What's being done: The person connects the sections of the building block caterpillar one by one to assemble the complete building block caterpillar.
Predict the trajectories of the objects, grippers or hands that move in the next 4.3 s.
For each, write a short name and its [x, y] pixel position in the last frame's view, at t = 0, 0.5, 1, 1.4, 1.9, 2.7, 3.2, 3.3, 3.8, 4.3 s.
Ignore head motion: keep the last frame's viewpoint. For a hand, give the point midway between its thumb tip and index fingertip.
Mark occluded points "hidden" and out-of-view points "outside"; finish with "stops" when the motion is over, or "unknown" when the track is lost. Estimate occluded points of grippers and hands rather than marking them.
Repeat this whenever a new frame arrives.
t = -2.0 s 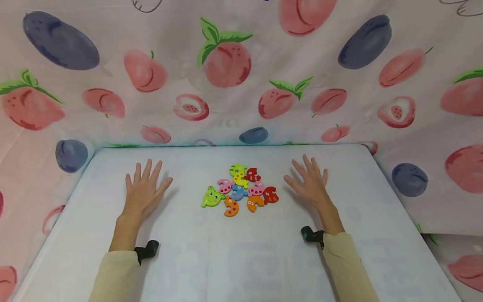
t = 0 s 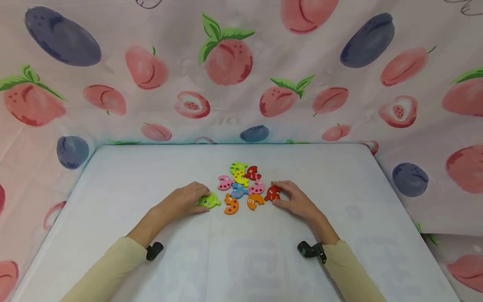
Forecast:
green caterpillar head block: [208, 200] [209, 200] [188, 186] [185, 185] [184, 183] [179, 184] stops
red caterpillar body block: [272, 194] [277, 194] [280, 182] [262, 178] [247, 175] [208, 195] [200, 194] [196, 191] [190, 188] [190, 187]
left hand: [211, 203] [210, 202] [189, 189] [187, 188] [184, 187] [186, 184] [184, 182] stops
right hand: [272, 192] [274, 195] [272, 182] [256, 176] [243, 173] [204, 197] [195, 195] [193, 191] [187, 187] [187, 185]

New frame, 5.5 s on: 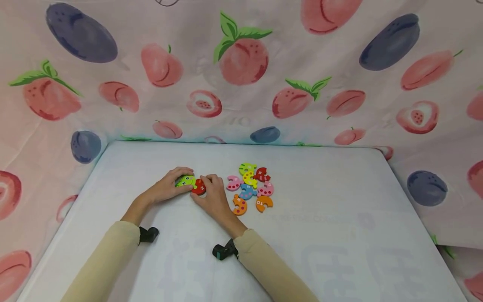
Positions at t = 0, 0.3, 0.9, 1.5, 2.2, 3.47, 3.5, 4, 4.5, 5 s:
left hand: [195, 181] [196, 181] [196, 181] [196, 180] [199, 183] [203, 189] stops
right hand: [197, 184] [197, 184] [197, 185] [197, 187] [239, 211] [273, 205] [273, 205] [256, 212] [237, 211] [236, 216]

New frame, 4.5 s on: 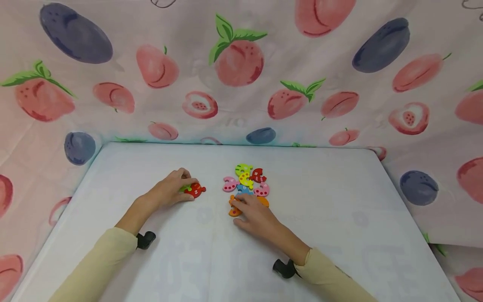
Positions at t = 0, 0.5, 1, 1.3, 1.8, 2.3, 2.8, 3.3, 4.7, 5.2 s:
green caterpillar head block: [185, 186] [185, 186] [182, 180] stops
red caterpillar body block: [196, 190] [194, 191] [188, 187] stops
orange spotted caterpillar body block: [235, 207] [234, 211] [232, 214] [231, 215] [225, 217] [222, 215] [220, 212] [202, 187] [198, 187] [198, 187]
left hand: [198, 191] [197, 191] [190, 188] stops
right hand: [234, 212] [232, 217] [228, 214] [227, 215] [221, 219] [218, 215] [217, 210] [200, 186] [196, 185] [196, 186]

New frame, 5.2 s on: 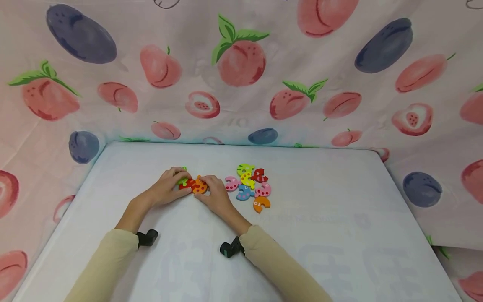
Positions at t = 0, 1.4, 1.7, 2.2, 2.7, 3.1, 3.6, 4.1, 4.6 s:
green caterpillar head block: [182, 177] [182, 175] [182, 174] [180, 174] [178, 175] [177, 176] stops
red caterpillar body block: [188, 185] [188, 184] [189, 184] [192, 185] [191, 186] [189, 187] [179, 187] stops
orange spotted caterpillar body block: [200, 186] [200, 187] [200, 187] [200, 186] [199, 187] [198, 189] [189, 188] [188, 188] [186, 191]
right hand: [198, 186] [208, 190] [232, 192] [255, 195] [252, 192] [243, 187] [232, 190] [232, 193] [230, 194]

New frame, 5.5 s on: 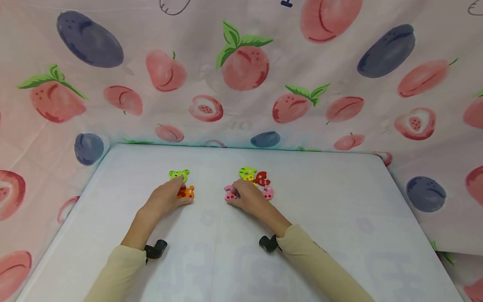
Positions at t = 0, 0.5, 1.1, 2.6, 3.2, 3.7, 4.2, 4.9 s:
pink spotted caterpillar body block: [231, 193] [231, 192] [231, 193] [194, 189] stops
right hand: [231, 199] [230, 198] [229, 195] [192, 188] [192, 188] [191, 189] [192, 189] [197, 186]

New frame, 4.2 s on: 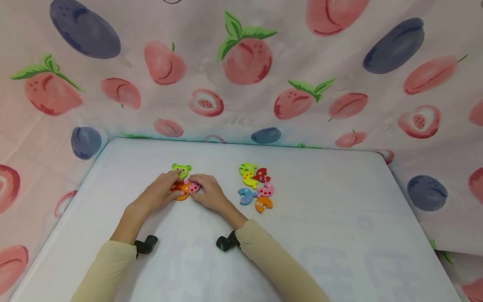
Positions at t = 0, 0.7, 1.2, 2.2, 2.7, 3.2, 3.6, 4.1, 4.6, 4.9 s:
green striped caterpillar body block: [247, 169] [247, 169] [247, 169] [247, 169] [243, 169] [242, 166] [243, 166] [244, 166] [240, 166] [226, 169]
left hand: [185, 188] [189, 187] [189, 186] [191, 186] [192, 185] [195, 183] stops
right hand: [191, 185] [197, 182] [202, 182] [246, 167] [241, 171] [245, 166] [243, 168] [243, 168] [239, 167] [223, 171]

